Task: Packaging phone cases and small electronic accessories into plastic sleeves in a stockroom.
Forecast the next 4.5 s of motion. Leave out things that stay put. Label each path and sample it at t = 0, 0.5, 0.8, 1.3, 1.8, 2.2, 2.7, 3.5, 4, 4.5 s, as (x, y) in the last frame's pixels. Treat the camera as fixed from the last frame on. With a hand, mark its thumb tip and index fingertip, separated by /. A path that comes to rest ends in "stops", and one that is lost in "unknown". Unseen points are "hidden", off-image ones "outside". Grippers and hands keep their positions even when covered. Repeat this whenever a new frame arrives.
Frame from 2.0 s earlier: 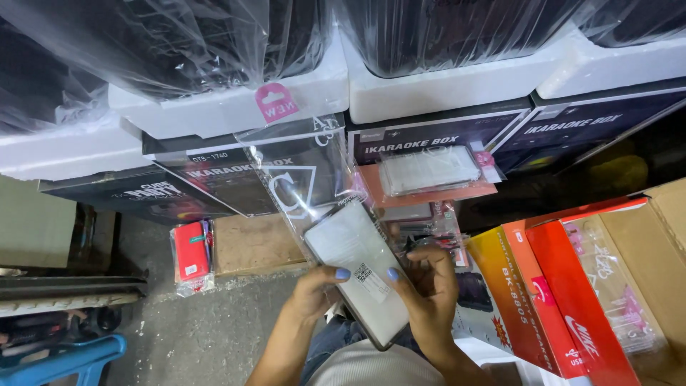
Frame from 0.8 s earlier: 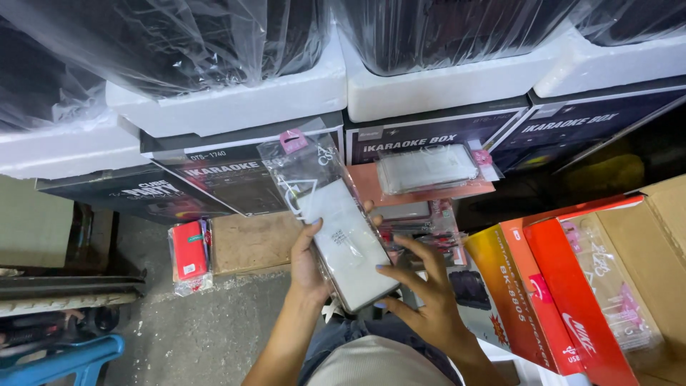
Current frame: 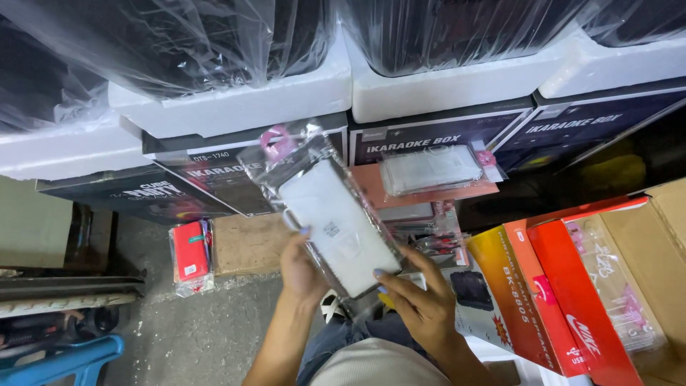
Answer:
black-edged phone case with QR label: (339, 228) (338, 234) (344, 227) (351, 225) (364, 226) (366, 224) (359, 233) (389, 207) (397, 211) (395, 252)
clear plastic sleeve with pink tag: (325, 212) (331, 220) (339, 218) (346, 221) (363, 222) (365, 224) (361, 238) (392, 199) (401, 198) (403, 244)
left hand: (313, 230)/(347, 208) (318, 225)/(356, 197) (342, 241)/(380, 215) (342, 247)/(325, 205) (340, 238)/(327, 193) (375, 293)/(367, 261) (360, 275)/(356, 282) (361, 271)/(340, 220) (369, 280)/(349, 239) (350, 287)/(347, 247)
right hand: (382, 288)/(379, 270) (380, 295)/(393, 266) (392, 289)/(405, 269) (432, 283)/(429, 257) (386, 282)/(387, 265) (387, 274)/(388, 256) (391, 272)/(390, 269) (387, 284)/(397, 287) (384, 267)/(455, 214) (429, 236)/(451, 208)

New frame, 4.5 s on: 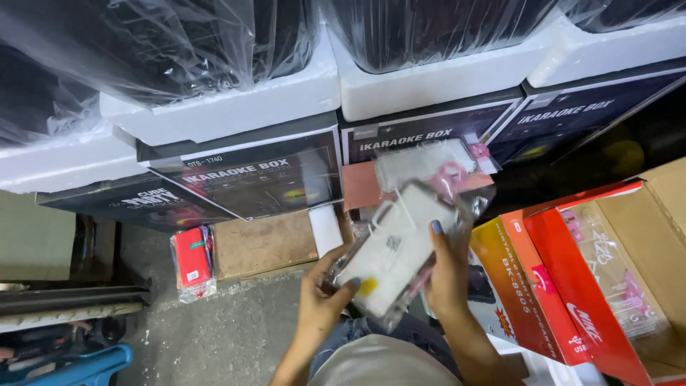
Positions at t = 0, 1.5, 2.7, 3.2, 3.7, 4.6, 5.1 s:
black-edged phone case with QR label: (398, 247) (425, 156) stops
clear plastic sleeve with pink tag: (405, 238) (437, 156) stops
clear plastic sleeve with pink tag: (609, 273) (626, 263) outside (473, 217) (430, 200) (290, 229) (258, 257)
left hand: (354, 282)/(349, 243) (441, 202)/(443, 166) (412, 244)/(423, 227) (407, 268)/(402, 239) (382, 296)/(376, 284) (297, 314)/(283, 305) (279, 330)/(265, 310)
right hand: (430, 228)/(452, 199) (632, 276)/(649, 251) outside (474, 242)/(476, 217) (440, 244)/(442, 217) (342, 233)/(331, 234) (312, 248)/(332, 212)

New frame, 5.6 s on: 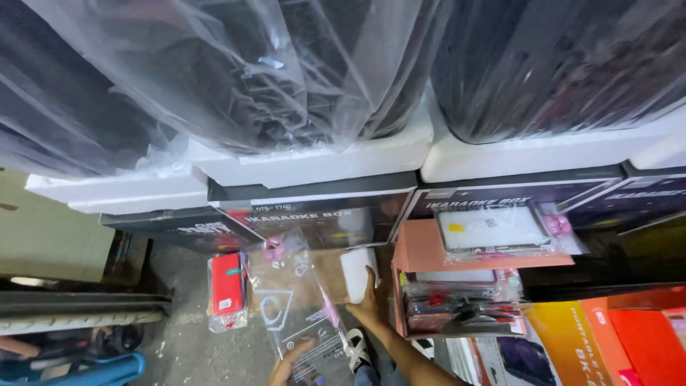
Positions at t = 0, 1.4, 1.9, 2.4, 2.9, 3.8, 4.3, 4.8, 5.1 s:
clear plastic sleeve with pink tag: (295, 306) (374, 275) (357, 288) (296, 290) (272, 287) (341, 276) (326, 274) (312, 263) (304, 231)
clear phone case with white insert: (359, 274) outside outside (446, 382) (415, 379) outside outside (417, 369) (402, 373)
left hand: (314, 373)/(311, 348) (409, 365)/(413, 340) (396, 356)/(396, 333) (380, 356)/(372, 333) (370, 352)/(368, 330) (371, 366)/(379, 353) (362, 359)/(366, 342) (364, 357)/(360, 336) (340, 353)/(330, 333)
right hand: (346, 302)/(370, 264) outside/(467, 381) outside (464, 362)/(461, 360) (431, 381)/(433, 359) outside/(431, 342) (452, 385)/(440, 328) (436, 364)/(430, 335) (432, 376)/(430, 339)

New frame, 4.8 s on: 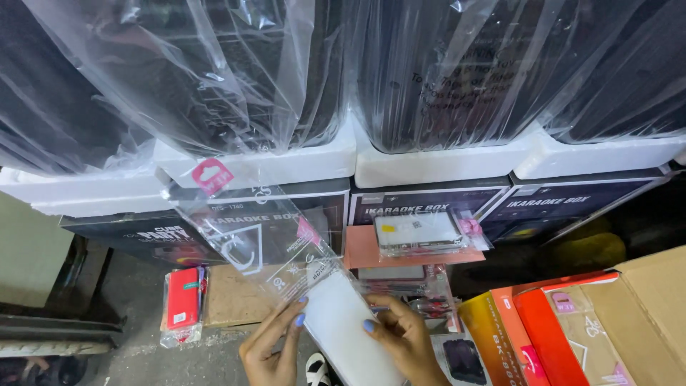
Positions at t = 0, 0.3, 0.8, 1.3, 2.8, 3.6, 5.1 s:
clear plastic sleeve with pink tag: (257, 236) (253, 213) (258, 211) (264, 224) (283, 237) (350, 202) (351, 209)
clear phone case with white insert: (352, 335) (337, 336) (330, 338) (344, 335) (348, 336) (365, 318) (384, 321)
left hand: (300, 318)/(297, 299) (282, 320)/(273, 302) (279, 319)/(247, 293) (301, 329)/(289, 302) (282, 299)/(335, 267) (333, 301)/(332, 265) (354, 331)/(347, 322)
right hand: (365, 326)/(364, 305) (360, 334)/(362, 307) (357, 339)/(362, 313) (367, 332)/(378, 298) (371, 337)/(387, 291) (385, 322)/(405, 290) (406, 313)/(415, 289)

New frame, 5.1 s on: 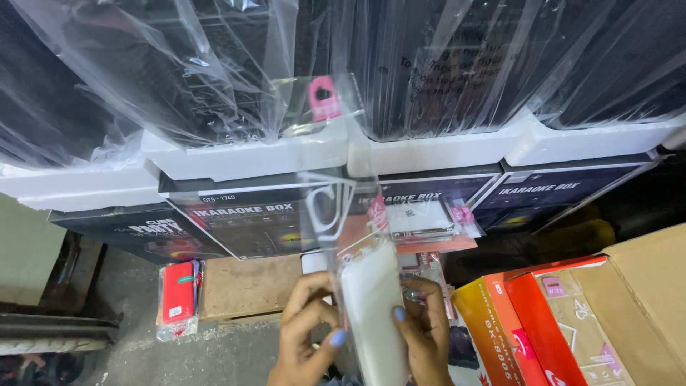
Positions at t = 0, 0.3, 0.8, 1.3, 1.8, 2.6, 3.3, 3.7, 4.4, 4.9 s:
clear plastic sleeve with pink tag: (341, 204) (258, 249) (256, 258) (256, 256) (308, 221) (328, 238) (323, 256) (331, 268) (340, 259) (348, 264)
clear phone case with white insert: (375, 316) (343, 339) (326, 320) (311, 310) (339, 297) (350, 278) (344, 277) (343, 281) (354, 267) (353, 276)
left hand: (342, 330)/(336, 320) (275, 328)/(304, 234) (272, 285)/(301, 248) (248, 278)/(292, 229) (294, 274)/(365, 235) (305, 238)/(350, 207) (313, 293)/(352, 242) (303, 269)/(352, 234) (377, 311)/(378, 296) (360, 315)/(320, 248)
right hand: (397, 308)/(406, 284) (367, 333)/(380, 302) (371, 335)/(382, 288) (353, 365)/(350, 329) (376, 357)/(366, 314) (379, 342)/(398, 311) (389, 344)/(398, 307) (381, 343)/(391, 301) (404, 317)/(402, 312) (397, 346)/(401, 280)

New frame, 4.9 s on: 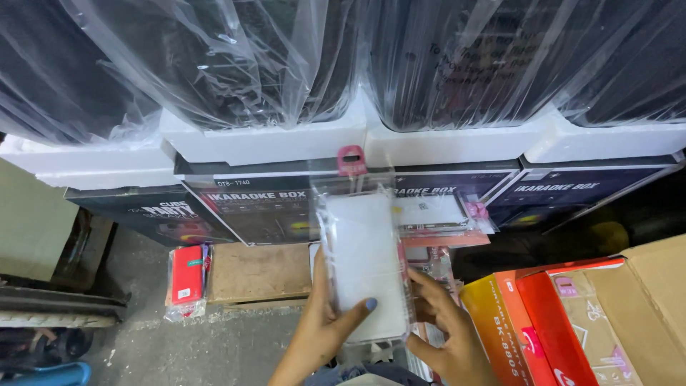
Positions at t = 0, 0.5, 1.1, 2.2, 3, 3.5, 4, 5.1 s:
clear plastic sleeve with pink tag: (361, 254) (350, 245) (366, 253) (381, 263) (369, 231) (425, 230) (400, 280) (436, 213)
clear phone case with white insert: (366, 266) (358, 259) (369, 257) (381, 263) (372, 241) (415, 245) (393, 290) (426, 210)
left hand: (372, 304)/(334, 237) (374, 340)/(351, 256) (359, 313)/(355, 264) (368, 298)/(364, 269) (372, 309)/(353, 317) (371, 304)/(369, 290) (360, 328)/(360, 326) (402, 238)/(406, 209)
right hand: (407, 337)/(413, 273) (401, 322)/(409, 283) (398, 317)/(399, 278) (416, 288)/(410, 285) (405, 309)/(417, 306) (406, 306)/(438, 253) (398, 328)/(402, 300) (515, 307)/(509, 281)

